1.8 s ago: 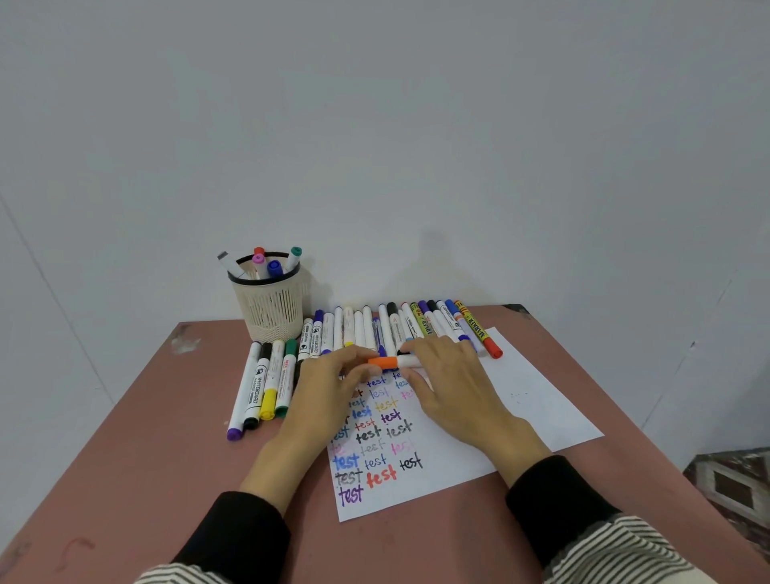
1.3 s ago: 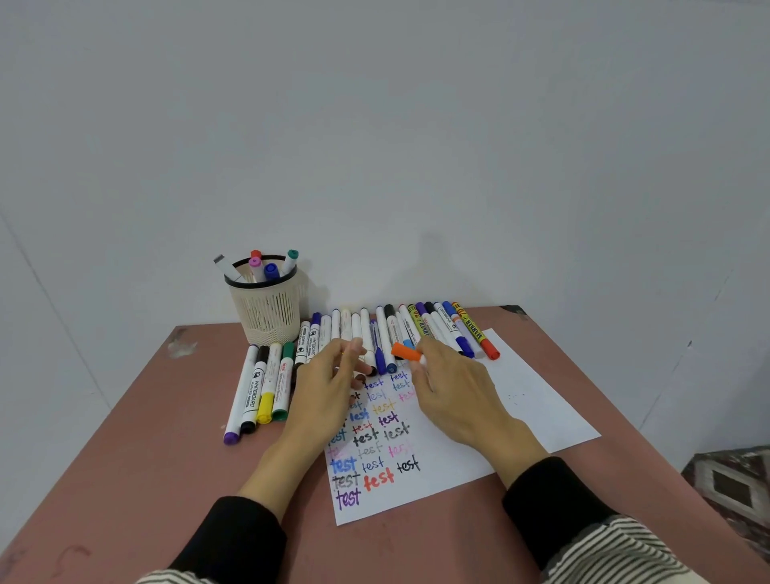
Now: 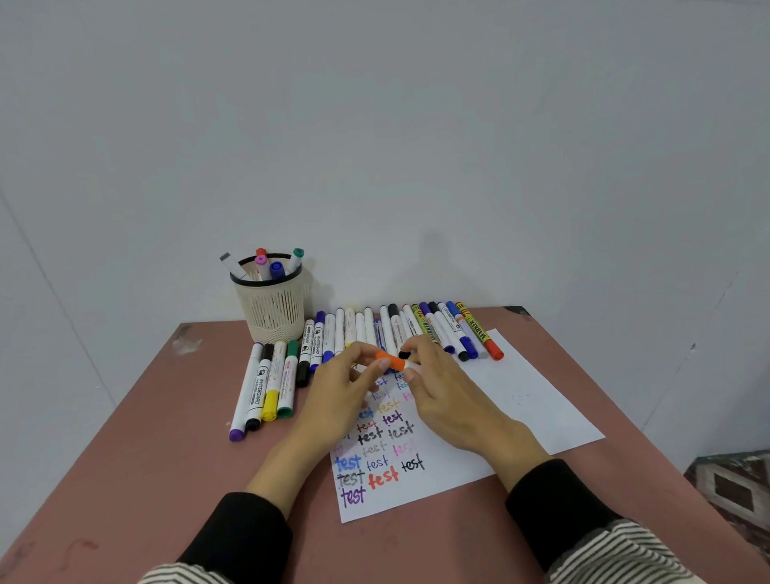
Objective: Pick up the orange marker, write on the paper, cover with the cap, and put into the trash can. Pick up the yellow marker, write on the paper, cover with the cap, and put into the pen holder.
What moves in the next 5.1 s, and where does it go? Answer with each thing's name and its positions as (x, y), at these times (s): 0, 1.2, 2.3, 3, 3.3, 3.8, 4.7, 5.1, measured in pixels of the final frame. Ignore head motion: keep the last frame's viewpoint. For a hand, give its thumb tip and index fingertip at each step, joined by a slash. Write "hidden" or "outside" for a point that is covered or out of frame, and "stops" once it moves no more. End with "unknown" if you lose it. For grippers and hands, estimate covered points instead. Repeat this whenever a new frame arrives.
white marker with orange cap: (413, 367) (737, 461) hidden hidden hidden hidden hidden hidden
yellow marker with red ends: (479, 330) (479, 330) (479, 330) (479, 330) (478, 330) (488, 317) (388, 352) (413, 345)
left hand: (385, 356)/(388, 353) (677, 450)/(630, 405) (547, 378)/(537, 365) (379, 371)/(366, 339) (377, 371)/(367, 339) (377, 370)/(367, 337) (401, 359)/(387, 358) (402, 362)/(393, 373)
right hand: (404, 366)/(398, 349) outside/(758, 486) (692, 407)/(663, 399) (493, 341)/(495, 336) (488, 347)/(498, 342) (495, 340)/(499, 333) (417, 318)/(410, 336) (449, 304)/(441, 317)

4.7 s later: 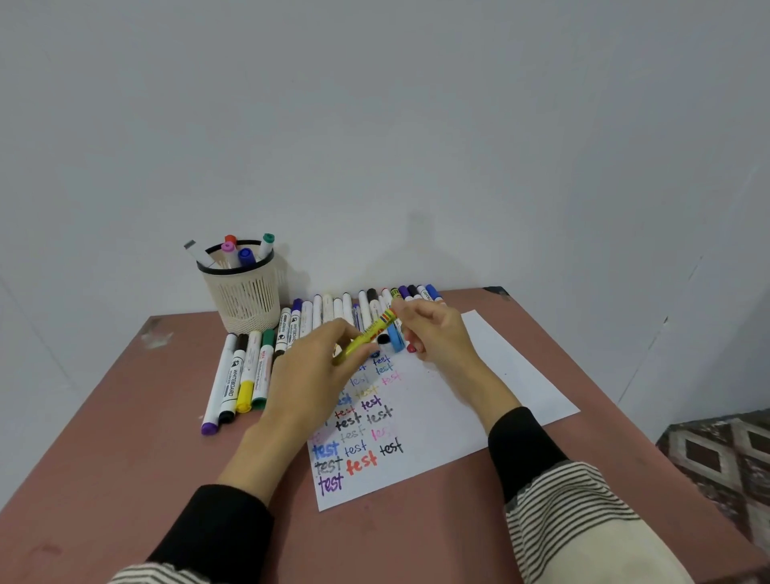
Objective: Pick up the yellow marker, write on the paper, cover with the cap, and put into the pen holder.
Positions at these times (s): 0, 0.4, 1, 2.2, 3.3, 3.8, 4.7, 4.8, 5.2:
yellow marker with red ends: (365, 337) (390, 329) (421, 354) (426, 338) (425, 343) (428, 342) (431, 340) stops
left hand: (377, 343)/(363, 343) (379, 347)/(370, 358) (420, 369)/(400, 386) (322, 334)/(335, 334) (329, 335)/(333, 339) (334, 337)/(335, 343) stops
right hand: (393, 301)/(387, 320) (425, 286)/(417, 300) (451, 271)/(468, 315) (394, 313)/(388, 341) (396, 361)/(413, 370) (401, 353)/(418, 367) (404, 352)/(416, 363) (406, 347)/(420, 362) (406, 346)/(417, 360)

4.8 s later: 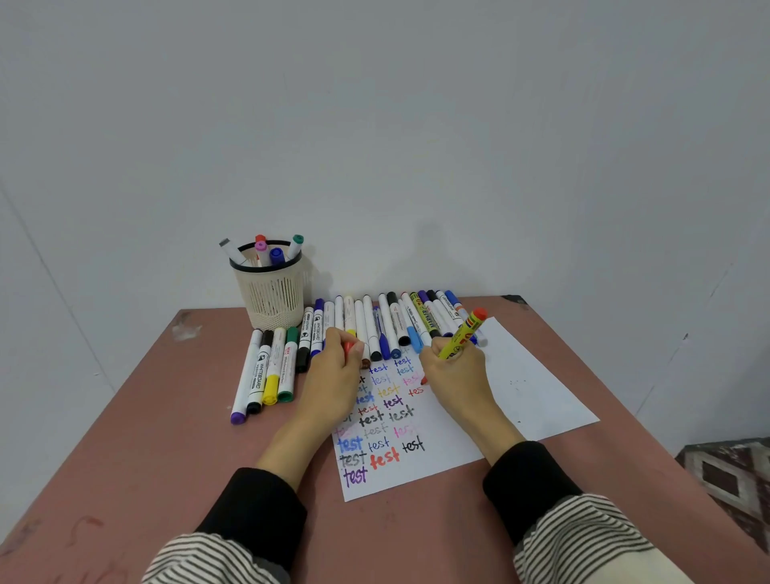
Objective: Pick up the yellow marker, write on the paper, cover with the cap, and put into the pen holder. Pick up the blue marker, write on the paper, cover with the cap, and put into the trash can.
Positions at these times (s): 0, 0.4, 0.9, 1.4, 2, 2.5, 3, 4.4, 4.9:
yellow marker with red ends: (455, 344) (455, 341) (477, 336) (452, 338) (453, 341) (448, 342) (443, 347) (248, 246) (255, 256)
red marker cap: (349, 348) (349, 349) (357, 349) (367, 345) (382, 348) (393, 352) (396, 360) (233, 225) (253, 244)
left hand: (358, 338)/(358, 343) (358, 338)/(358, 343) (376, 341)/(365, 335) (377, 342)/(388, 336) (396, 352)/(401, 343) (401, 354)/(405, 344) (394, 354)/(400, 372) (220, 231)/(232, 214) (321, 318)/(330, 302)
right hand: (426, 350)/(440, 365) (426, 349)/(438, 363) (442, 311)/(452, 347) (436, 314)/(428, 329) (434, 317)/(437, 336) (431, 321)/(439, 330) (425, 329)/(449, 347) (390, 365)/(395, 329) (390, 367)/(394, 329)

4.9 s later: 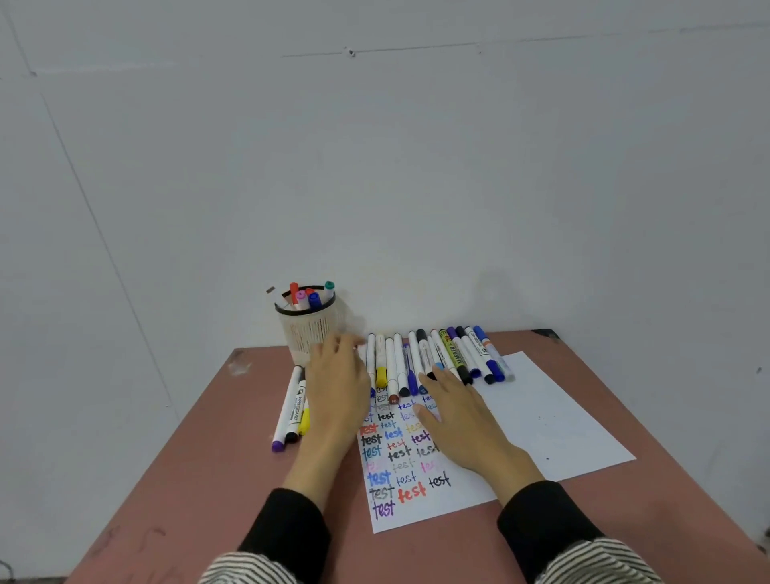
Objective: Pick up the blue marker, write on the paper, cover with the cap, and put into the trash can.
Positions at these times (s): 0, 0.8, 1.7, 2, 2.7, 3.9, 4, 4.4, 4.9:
blue marker with orange-banded pale barrel: (493, 353) (493, 349) (437, 368) (445, 368) (490, 356) (473, 385) (469, 386) (469, 385) (475, 385)
blue marker cap: (480, 332) (483, 336) (406, 373) hidden hidden (377, 372) stops
left hand: (351, 355)/(359, 340) (386, 372)/(381, 359) (405, 371)/(415, 362) (432, 379)/(423, 388) (418, 400)/(399, 356) (388, 363)/(390, 375) stops
right hand: (416, 401)/(420, 365) (494, 362)/(505, 357) (457, 340)/(458, 349) (454, 340)/(460, 372) (504, 327)/(467, 344) (443, 399)/(463, 410) (442, 401)/(462, 410) (444, 395)/(462, 408) (443, 391)/(464, 410)

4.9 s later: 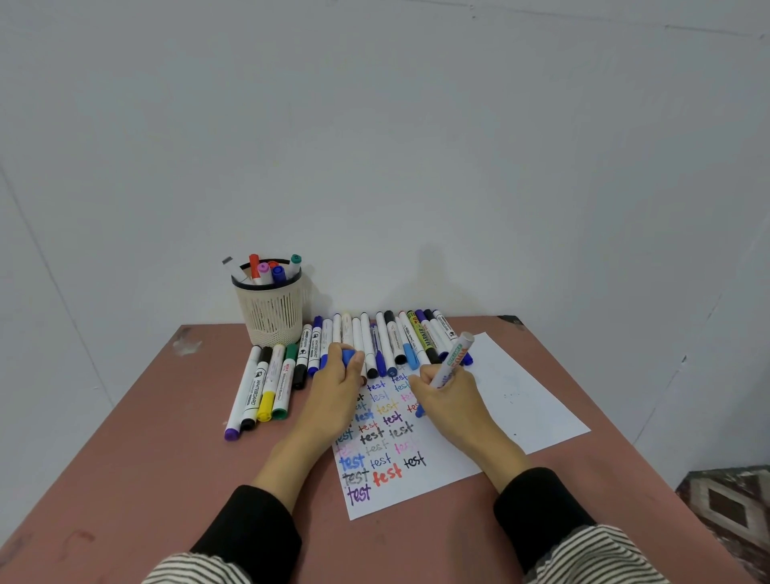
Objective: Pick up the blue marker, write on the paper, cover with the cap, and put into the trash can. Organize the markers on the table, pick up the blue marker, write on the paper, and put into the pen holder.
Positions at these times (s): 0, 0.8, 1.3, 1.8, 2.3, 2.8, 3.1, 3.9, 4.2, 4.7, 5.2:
blue marker with orange-banded pale barrel: (448, 370) (448, 366) (450, 364) (468, 361) (454, 348) (433, 361) (435, 361) (429, 351) (556, 343) (762, 537) hidden
blue marker cap: (348, 356) (348, 357) (349, 356) (356, 360) (371, 357) (381, 369) (392, 369) (392, 359) (503, 345) (722, 545) hidden
left hand: (361, 349)/(361, 357) (361, 349)/(361, 356) (362, 349)/(362, 358) (371, 351)/(374, 353) (375, 355)/(381, 338) (392, 369)/(393, 367) (389, 363)/(394, 377) (387, 349)/(392, 368) (458, 361)/(456, 345) (656, 443)/(608, 400) (656, 448)/(610, 409)
right hand: (413, 375)/(435, 395) (421, 373)/(440, 391) (425, 374)/(438, 389) (427, 346)/(442, 372) (433, 340)/(424, 346) (418, 350)/(422, 363) (415, 353)/(420, 365) (443, 334)/(428, 345) (581, 327)/(562, 338) outside/(756, 540) outside

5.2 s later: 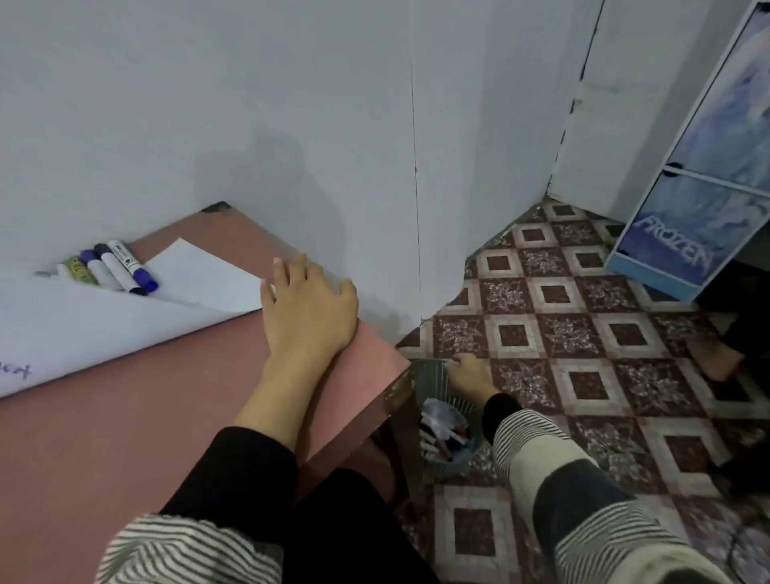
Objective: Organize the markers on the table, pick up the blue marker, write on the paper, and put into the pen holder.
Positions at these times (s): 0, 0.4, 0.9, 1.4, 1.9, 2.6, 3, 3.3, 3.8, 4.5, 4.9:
white paper with test writing: (114, 319) (114, 319) (114, 319) (146, 369) (140, 358) (145, 355) (148, 354) (156, 350) (153, 350) (167, 348) (173, 347)
white marker with dark blue cap: (132, 266) (132, 266) (132, 266) (132, 266) (132, 266) (132, 266) (132, 266) (132, 266) (132, 266) (135, 259) (152, 258)
left hand: (342, 275)/(310, 258) (259, 270)/(277, 239) (67, 323)/(68, 287) outside outside outside outside outside outside outside/(6, 358) (5, 395)/(3, 359)
right hand: (449, 368)/(450, 377) (385, 231)/(374, 226) (186, 276)/(177, 269) (94, 347)/(156, 281) (92, 335)/(150, 278) (100, 333)/(156, 275) (108, 326)/(155, 271) (112, 322)/(156, 266) (115, 321)/(152, 254) (141, 279)/(154, 270) (167, 270)/(184, 273)

